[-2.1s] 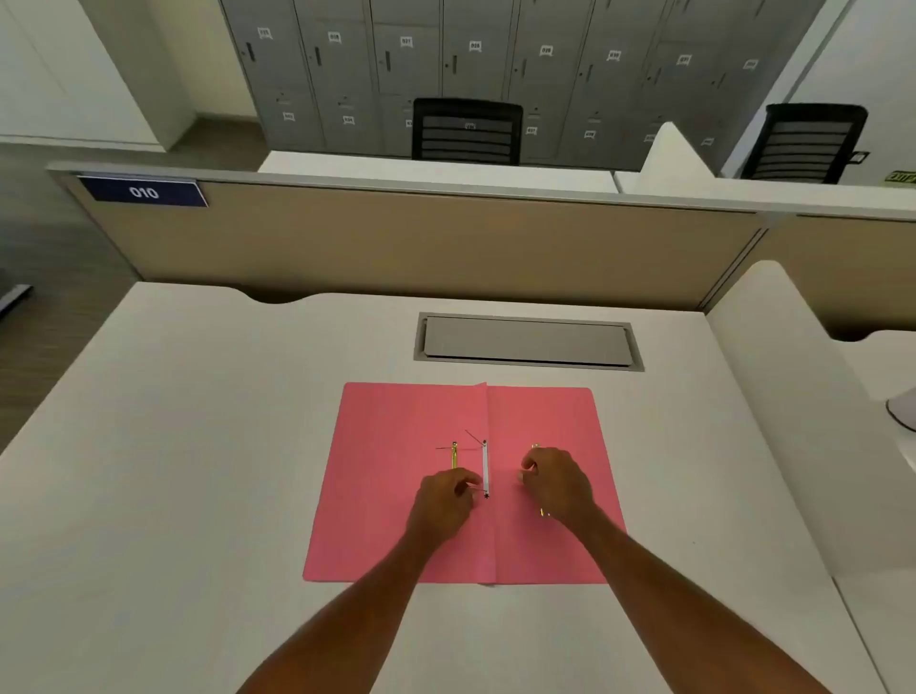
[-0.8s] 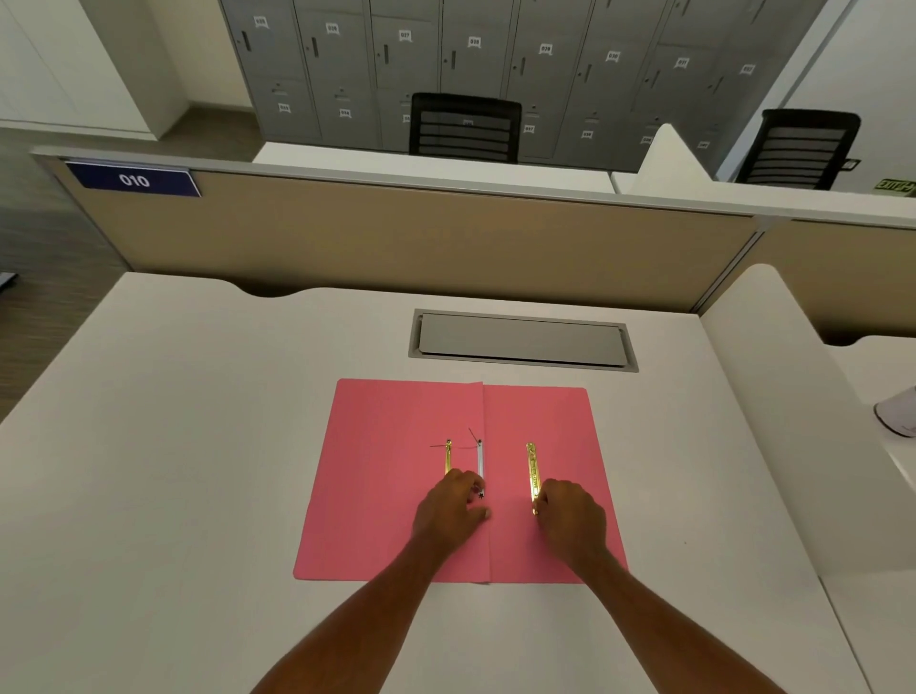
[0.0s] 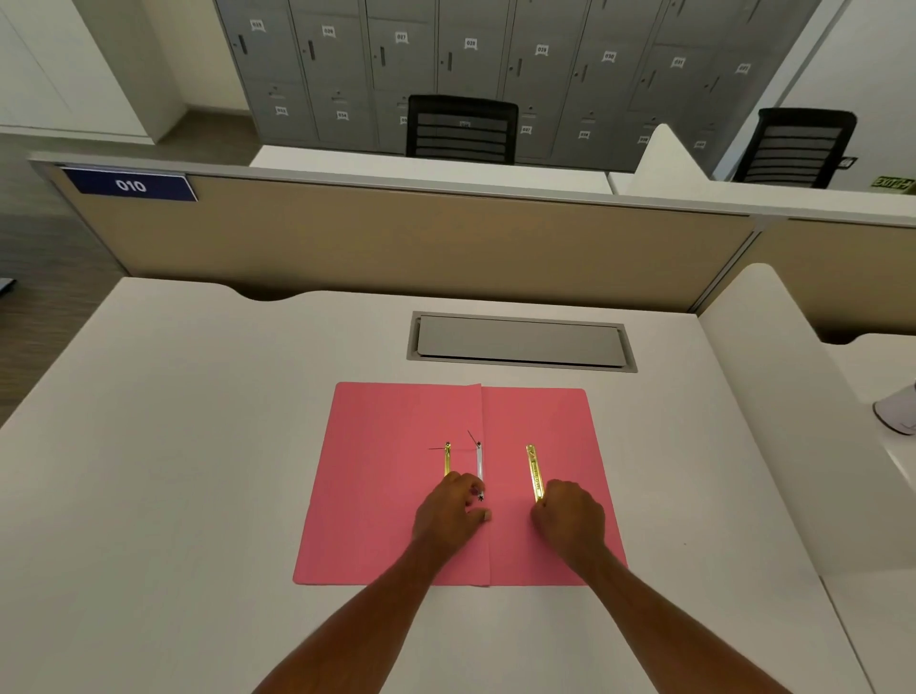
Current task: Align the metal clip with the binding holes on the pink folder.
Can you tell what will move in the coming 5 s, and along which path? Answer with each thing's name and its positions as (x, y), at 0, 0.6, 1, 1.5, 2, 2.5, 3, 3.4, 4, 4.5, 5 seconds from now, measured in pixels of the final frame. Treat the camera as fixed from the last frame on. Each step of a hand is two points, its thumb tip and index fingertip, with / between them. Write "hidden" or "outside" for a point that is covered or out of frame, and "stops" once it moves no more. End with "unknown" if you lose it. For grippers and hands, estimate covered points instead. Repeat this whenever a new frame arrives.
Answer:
gold metal clip bar: (535, 478) (533, 477) (532, 478) (517, 469) (482, 466) (481, 470) (486, 471) (487, 464) (483, 465) stops
left hand: (489, 510)/(482, 489) (483, 496)/(466, 455) (483, 502)/(470, 457) (483, 489)/(480, 476) (445, 453)/(470, 483) (443, 446)/(490, 492) (451, 450)/(494, 495) (453, 451)/(495, 494) (458, 457)/(489, 489) (460, 446)/(448, 416) (459, 459)/(470, 428)
right hand: (547, 502)/(548, 506) (548, 497)/(553, 500) (542, 500)/(544, 505) (532, 501)/(534, 493) (489, 505)/(487, 505) (486, 501)/(485, 498) (494, 507)/(494, 501) (494, 503)/(494, 497) (488, 501)/(489, 496) (480, 506)/(482, 496) (481, 502)/(484, 490)

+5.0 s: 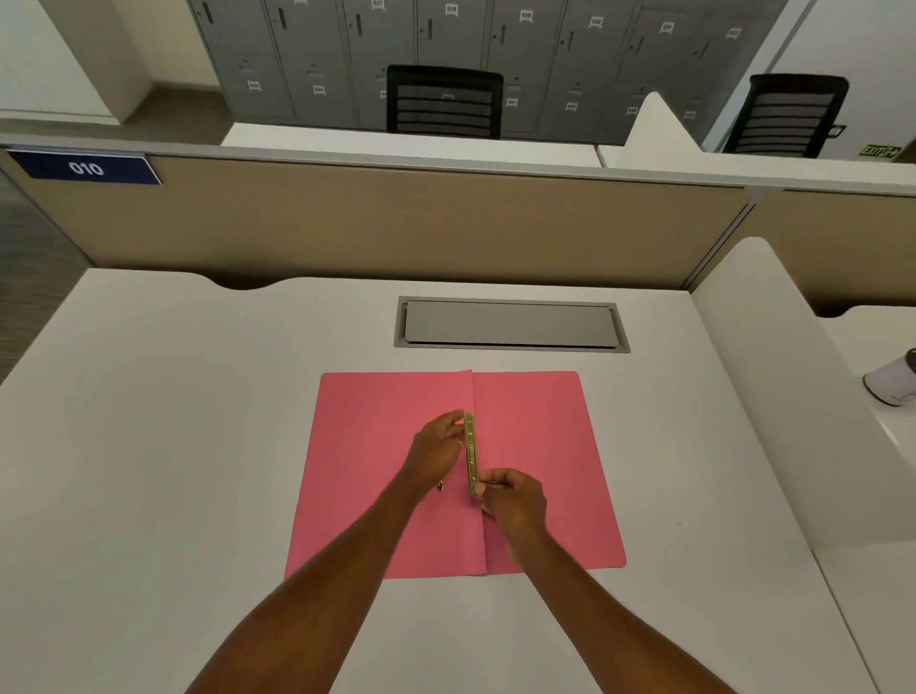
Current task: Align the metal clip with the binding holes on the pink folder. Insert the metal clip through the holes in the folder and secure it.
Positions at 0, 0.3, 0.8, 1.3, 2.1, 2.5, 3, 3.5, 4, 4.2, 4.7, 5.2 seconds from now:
left hand: (451, 449)/(462, 416) (451, 452)/(463, 420) (456, 452)/(458, 412) (459, 447)/(425, 402) (471, 457)/(432, 409) (475, 457)/(432, 409) (472, 457)/(433, 409) (471, 460)/(433, 410) (477, 479)/(434, 410) stops
right hand: (475, 491)/(477, 479) (476, 492)/(476, 480) (475, 494)/(477, 483) (475, 493)/(476, 485) (481, 475)/(473, 488) (463, 499)/(472, 488) (464, 513)/(472, 495) (454, 545)/(467, 525) (462, 550)/(469, 527) (469, 541)/(476, 530) (484, 498)/(490, 500) (487, 497)/(490, 505)

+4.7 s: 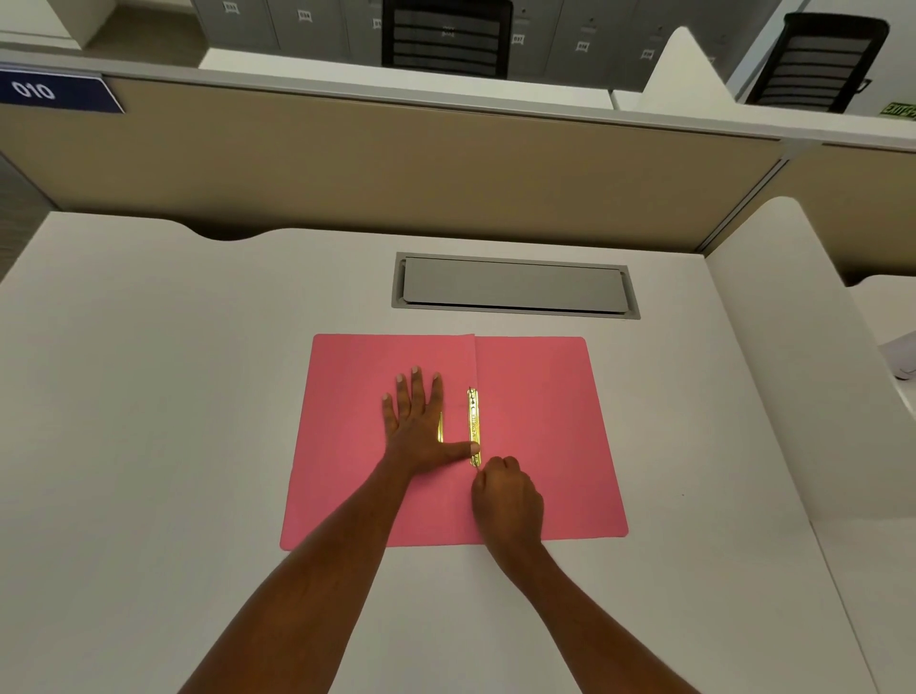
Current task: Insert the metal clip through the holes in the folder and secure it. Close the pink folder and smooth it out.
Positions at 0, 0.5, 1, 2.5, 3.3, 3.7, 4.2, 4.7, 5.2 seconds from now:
left hand: (478, 448)/(435, 375) (479, 447)/(434, 374) (482, 416)/(430, 366) (474, 394)/(410, 350) (476, 395)/(412, 352) (474, 395)/(414, 351) (465, 395)/(416, 351) (410, 450)/(388, 411) (391, 495)/(330, 476)
right hand: (486, 468)/(491, 469) (489, 467)/(491, 474) (470, 476)/(489, 486) (486, 380)/(479, 382) (478, 388)/(481, 379) (473, 451)/(479, 418) (458, 526)/(487, 464) (460, 513)/(487, 455) (468, 518)/(492, 472)

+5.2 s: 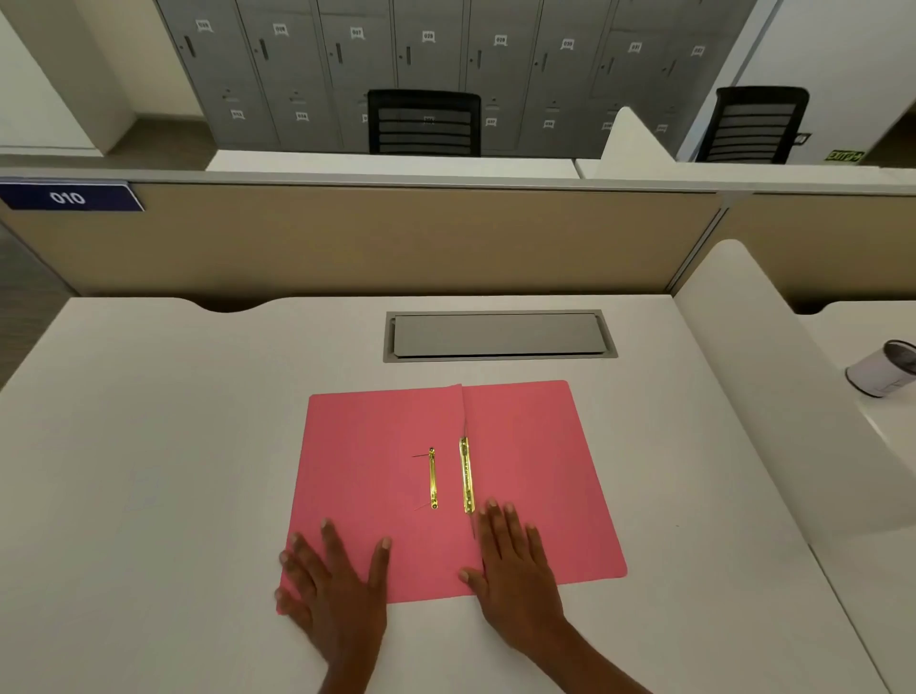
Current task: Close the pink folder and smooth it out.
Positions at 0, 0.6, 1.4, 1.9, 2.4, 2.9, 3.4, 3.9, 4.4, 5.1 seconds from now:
pink paper folder: (448, 488) (451, 491) (464, 486) (501, 481) (531, 476) (533, 481) (533, 482) (535, 481) (479, 445) (371, 416)
left hand: (387, 543)/(327, 529) (307, 525)/(274, 533) (308, 487)/(372, 481) unknown
right hand: (464, 562)/(487, 515) (483, 615)/(480, 556) (481, 612)/(480, 552) (523, 524)/(510, 513) (626, 497)/(571, 492) (577, 539)/(596, 502) (558, 575)/(577, 527) (555, 550)/(578, 523) (531, 533)/(574, 482) (435, 482)/(442, 485)

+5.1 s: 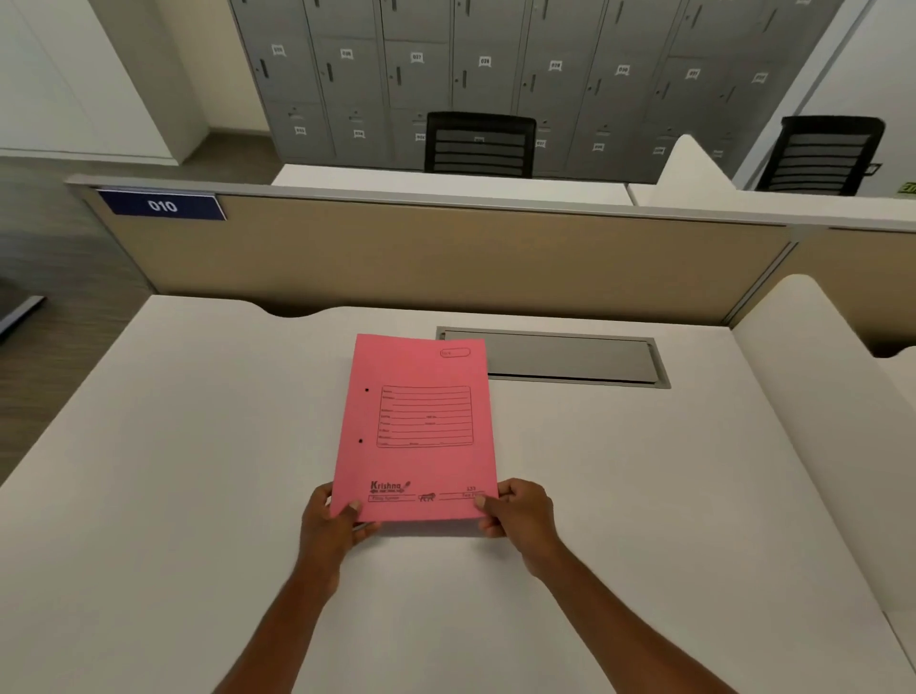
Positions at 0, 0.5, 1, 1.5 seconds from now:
pink paper folder: (418, 428) (394, 376) (395, 368) (395, 366)
left hand: (359, 503)/(351, 490) (337, 437)/(330, 427) (342, 417)/(331, 415) (340, 413)/(300, 403)
right hand: (481, 501)/(488, 504) (454, 447)/(451, 442) (446, 435)/(448, 432) (451, 425)/(459, 434)

